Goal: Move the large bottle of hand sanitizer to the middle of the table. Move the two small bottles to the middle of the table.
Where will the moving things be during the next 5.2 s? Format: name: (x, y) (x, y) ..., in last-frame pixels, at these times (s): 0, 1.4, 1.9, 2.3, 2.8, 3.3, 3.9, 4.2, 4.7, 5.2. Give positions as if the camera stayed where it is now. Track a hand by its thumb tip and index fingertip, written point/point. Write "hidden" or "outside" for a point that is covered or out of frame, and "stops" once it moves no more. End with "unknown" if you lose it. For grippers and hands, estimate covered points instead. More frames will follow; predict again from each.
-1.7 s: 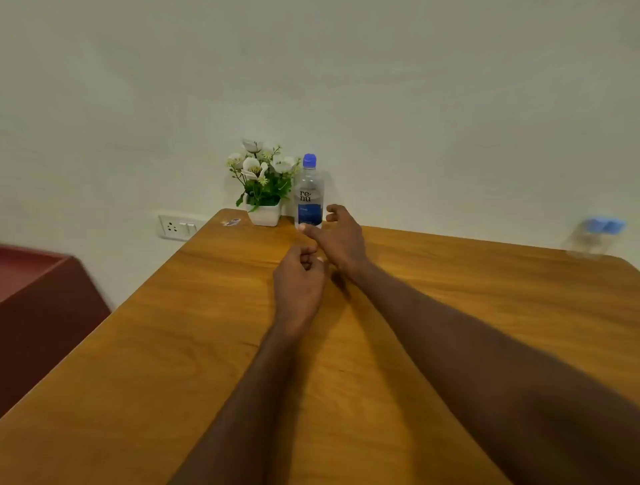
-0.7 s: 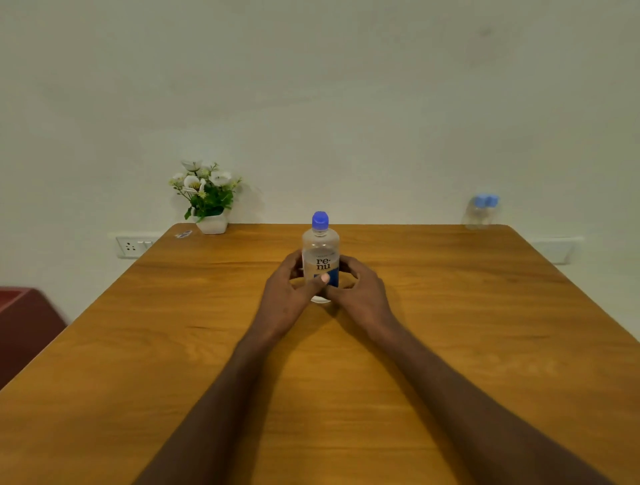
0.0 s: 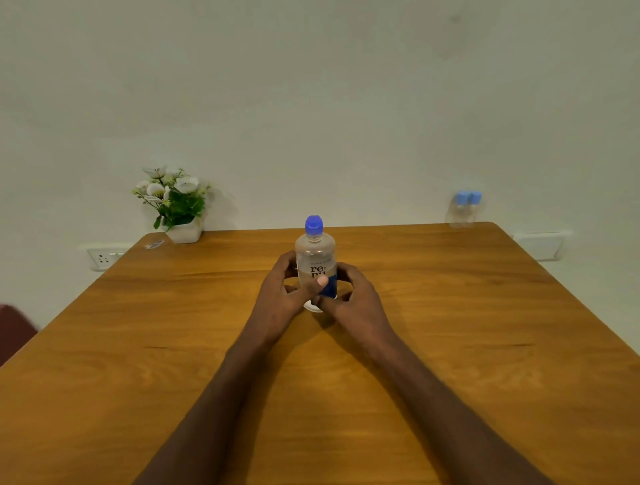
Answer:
small clear bottle: (457, 215) (457, 215) (450, 209) (426, 256) (381, 299) stops
small clear bottle: (469, 215) (469, 215) (469, 215) (469, 215) (469, 215) (469, 215) (469, 215) (469, 215) (472, 211) (481, 258)
small light blue cap: (462, 198) (462, 198) (453, 198) (440, 233) (383, 272) stops
small light blue cap: (475, 198) (475, 198) (475, 198) (475, 198) (475, 198) (475, 198) (475, 198) (475, 198) (476, 197) (498, 238)
left hand: (327, 275)/(307, 249) (418, 244)/(418, 242) (420, 242)/(421, 240) (402, 268)/(408, 262) (355, 325)/(369, 317) (365, 320)/(381, 318) (454, 270)/(443, 259) (454, 260)/(439, 249) (453, 261)/(439, 250) (448, 301)/(449, 287)
right hand: (313, 296)/(332, 261) (456, 202)/(477, 188) (447, 200)/(459, 192) (434, 237)/(444, 229) (379, 281)/(390, 259) (421, 276)/(445, 257) (478, 236)/(488, 232) (466, 215)/(489, 212) (467, 209)/(472, 216) (476, 249)/(480, 253)

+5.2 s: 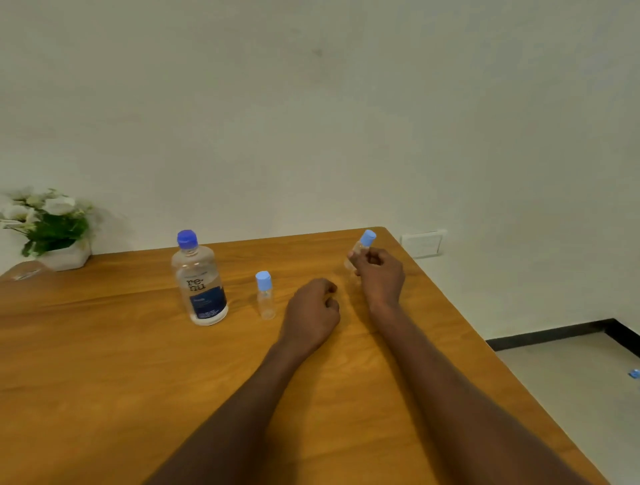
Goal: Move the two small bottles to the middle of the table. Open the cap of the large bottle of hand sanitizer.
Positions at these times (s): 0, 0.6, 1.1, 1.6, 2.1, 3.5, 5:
large clear bottle with blue label: (200, 284) (200, 284) (200, 284) (200, 284) (200, 280) (189, 283) (155, 286)
dark blue bottle cap: (187, 239) (187, 239) (187, 239) (187, 239) (190, 237) (154, 318) (120, 328)
small clear bottle: (357, 257) (289, 300) (283, 296) stops
small light blue cap: (368, 238) (293, 275) stops
left hand: (331, 298)/(333, 285) (239, 329)/(244, 315) (246, 311)/(238, 298) (183, 296)/(162, 280) (156, 257)/(148, 241) (150, 308)/(165, 302) (237, 288)/(233, 274)
right hand: (352, 250)/(359, 253) (282, 295)/(295, 294) (280, 305)/(307, 277) (206, 304)/(219, 273) (175, 287)/(209, 248) (171, 294)/(205, 256) (293, 285)/(283, 255)

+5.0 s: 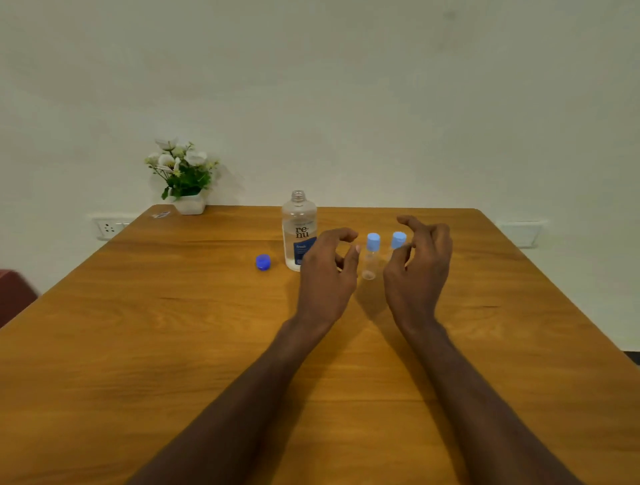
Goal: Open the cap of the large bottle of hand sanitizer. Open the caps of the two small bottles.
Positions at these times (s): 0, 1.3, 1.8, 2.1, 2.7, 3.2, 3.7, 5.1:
small clear bottle: (370, 264) (338, 256) (342, 260) (337, 261) (338, 252) (346, 257) (345, 259) (347, 265)
small light blue cap: (373, 241) (317, 247) (324, 252) (320, 255) (321, 245) (324, 248) stops
left hand: (359, 243)/(354, 231) (311, 245)/(313, 239) (315, 241)/(316, 254) (310, 240)/(317, 262) (315, 240)/(321, 246) (319, 243)/(323, 242) stops
right hand: (409, 249)/(403, 219) (346, 246)/(338, 260) (350, 244)/(346, 265) (347, 246)/(339, 264) (347, 249)/(342, 255) (352, 244)/(341, 254) (348, 246)/(337, 257) (343, 250)/(335, 257)

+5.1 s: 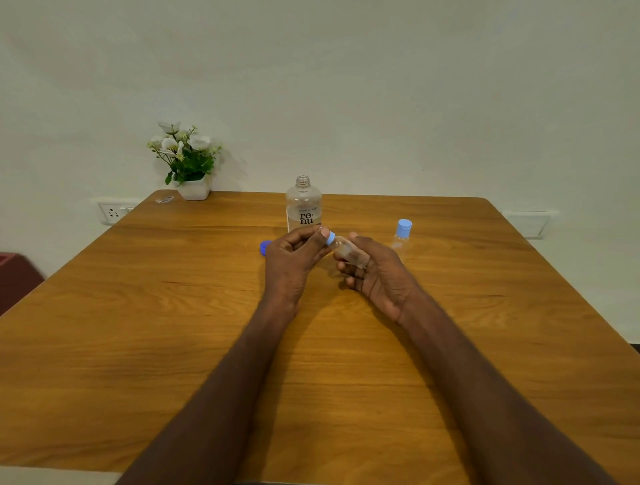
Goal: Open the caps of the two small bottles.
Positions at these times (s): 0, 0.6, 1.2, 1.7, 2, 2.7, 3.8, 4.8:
small clear bottle: (351, 252) (351, 258) (350, 258) (349, 252) (349, 253) (349, 253) (363, 258) (363, 258)
small clear bottle: (399, 246) (399, 246) (399, 246) (399, 246) (399, 246) (399, 246) hidden (415, 249)
small light blue cap: (329, 238) (330, 239) (330, 239) (305, 239) hidden hidden (277, 268) (277, 268)
left hand: (324, 232)/(324, 228) (325, 233)/(325, 229) (325, 234)/(324, 229) (297, 237)/(303, 225) (285, 246)/(278, 245) (278, 264)/(277, 263) (296, 243)/(276, 242) (368, 229)/(365, 214)
right hand: (348, 236)/(340, 243) (345, 241)/(339, 245) (342, 243)/(337, 245) (346, 246)/(349, 234) (347, 249)/(357, 228) (347, 250)/(359, 229) (353, 245)/(371, 248) (418, 229)/(388, 233)

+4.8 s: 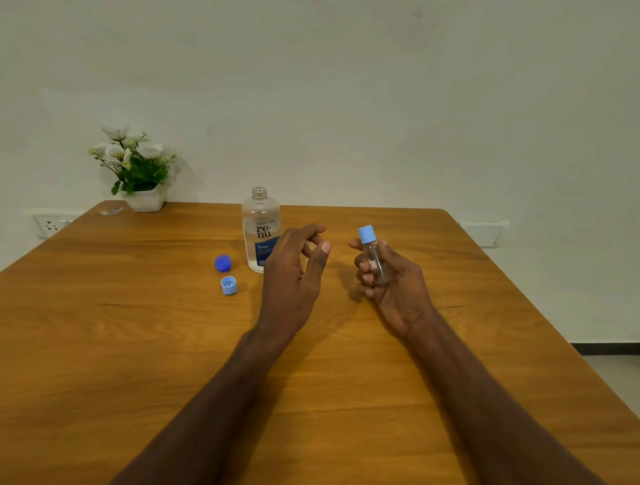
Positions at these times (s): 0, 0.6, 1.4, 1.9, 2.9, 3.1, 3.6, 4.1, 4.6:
small clear bottle: (375, 262) (350, 261) (341, 260) (345, 265) (349, 254) (346, 252) (346, 256) (349, 257) (347, 261)
small light blue cap: (367, 234) (326, 249) (318, 249) (316, 256) (318, 244) (319, 243) (319, 245) stops
left hand: (325, 242)/(323, 227) (328, 248)/(325, 237) (312, 250)/(319, 239) (328, 248)/(323, 267) (324, 243)/(322, 237) (323, 244)/(322, 238) (324, 247)/(321, 238) stops
right hand: (378, 242)/(349, 246) (359, 242)/(334, 265) (348, 250)/(330, 260) (355, 241)/(341, 276) (345, 260)/(348, 244) (351, 246)/(342, 244) (350, 253)/(343, 249) (346, 258)/(343, 247) (348, 247)/(336, 251)

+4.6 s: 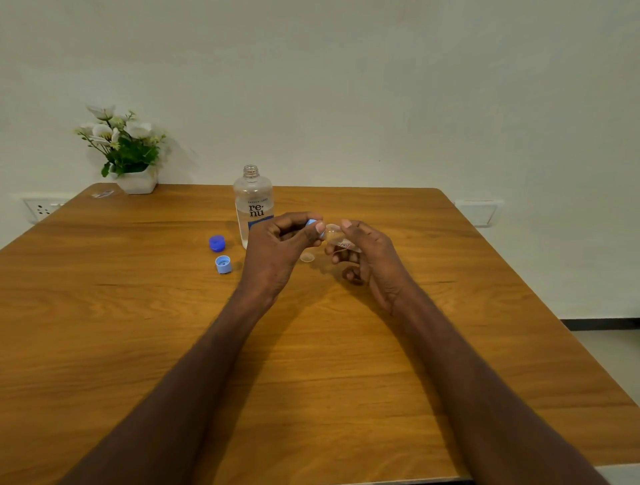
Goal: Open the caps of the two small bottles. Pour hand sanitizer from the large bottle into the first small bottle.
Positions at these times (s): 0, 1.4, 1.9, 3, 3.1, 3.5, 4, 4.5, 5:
small clear bottle: (340, 238) (342, 232) (332, 241) (322, 239) stops
small light blue cap: (223, 264) (223, 264) (223, 264) (223, 264) (223, 264) (222, 264) (209, 264) stops
small light blue cap: (313, 226) (293, 220) (280, 241) (189, 276) stops
left hand: (318, 225)/(317, 217) (301, 217)/(295, 216) (283, 236)/(282, 226) (202, 268)/(189, 261) (207, 268)/(187, 259) (236, 262)/(212, 246) (221, 258)/(198, 243) (216, 244)/(205, 240) (209, 247)/(200, 236)
right hand: (341, 223)/(329, 229) (338, 237)/(343, 215) (329, 244)/(335, 221) (292, 254)/(286, 231) (289, 256)/(282, 232) (289, 260)/(280, 244) (284, 253)/(278, 239) (222, 217)/(277, 179) (223, 208)/(253, 191)

